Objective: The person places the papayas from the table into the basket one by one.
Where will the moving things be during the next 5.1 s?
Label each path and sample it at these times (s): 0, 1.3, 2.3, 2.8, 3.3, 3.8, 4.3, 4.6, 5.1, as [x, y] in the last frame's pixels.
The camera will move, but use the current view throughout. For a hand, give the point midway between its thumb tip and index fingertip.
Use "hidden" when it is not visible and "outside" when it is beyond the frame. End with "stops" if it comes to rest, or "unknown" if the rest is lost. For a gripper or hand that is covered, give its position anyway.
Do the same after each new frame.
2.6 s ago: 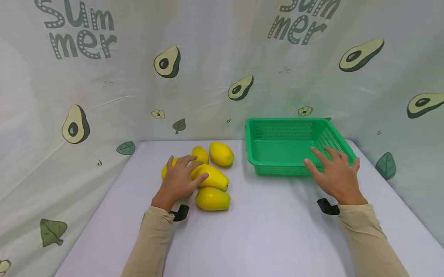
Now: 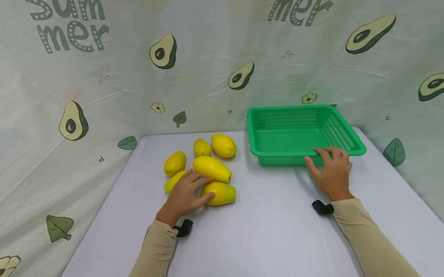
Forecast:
yellow papaya with green tip: [219, 193] [222, 192] [226, 189] [236, 186] [240, 182] [240, 174] [242, 162] [247, 155] [250, 143]
left hand: [214, 190] [218, 195] [222, 192] [232, 190] [235, 187] [236, 177] [238, 165] [244, 157] [246, 143]

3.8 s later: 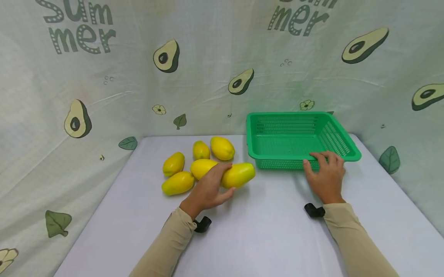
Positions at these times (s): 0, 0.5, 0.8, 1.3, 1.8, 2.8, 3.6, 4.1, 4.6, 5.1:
yellow papaya with green tip: [238, 175] [240, 164] [245, 158] [248, 146] [251, 136] [266, 130] [273, 136] [278, 140] [336, 152] [336, 152]
left hand: [234, 179] [236, 166] [242, 159] [244, 145] [247, 135] [264, 128] [272, 132] [277, 136] [283, 139] [265, 141]

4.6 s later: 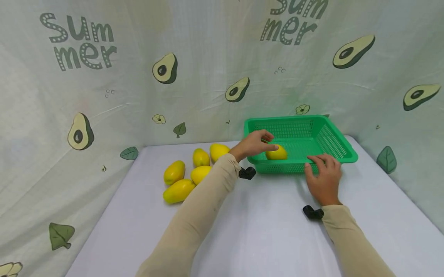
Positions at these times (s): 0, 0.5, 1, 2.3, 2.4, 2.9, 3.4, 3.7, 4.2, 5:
left hand: [279, 143] [262, 145] [250, 151] [218, 167] [215, 169] [197, 174] [177, 173] [169, 175] [170, 180] [173, 187]

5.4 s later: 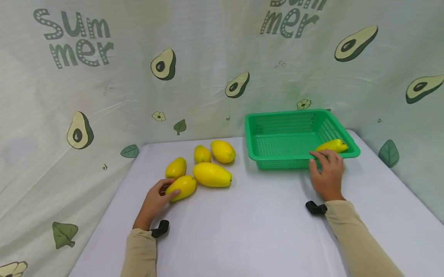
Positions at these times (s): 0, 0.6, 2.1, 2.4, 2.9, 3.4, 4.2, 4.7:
yellow oval papaya: [181, 189] [182, 189] [179, 182] [178, 180] [178, 172] [182, 163] [208, 151] [223, 146]
left hand: [176, 187] [178, 190] [175, 184] [174, 181] [173, 173] [178, 161] [206, 149] [223, 143]

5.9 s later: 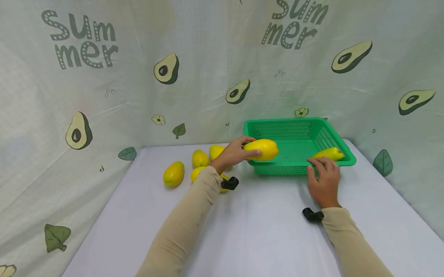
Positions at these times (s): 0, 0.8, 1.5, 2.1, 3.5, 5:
yellow oval papaya: [262, 150] [269, 147] [270, 145] [274, 147] [281, 148] [283, 154]
left hand: [261, 147] [267, 144] [270, 141] [274, 143] [283, 142] [243, 144]

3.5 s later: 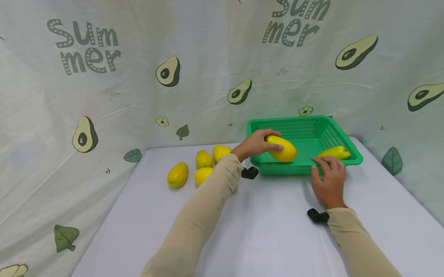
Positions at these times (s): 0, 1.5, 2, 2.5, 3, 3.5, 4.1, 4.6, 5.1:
left hand: [285, 142] [244, 144] [233, 156] [223, 167] [203, 166] [185, 164] [175, 167] [174, 169] [178, 171]

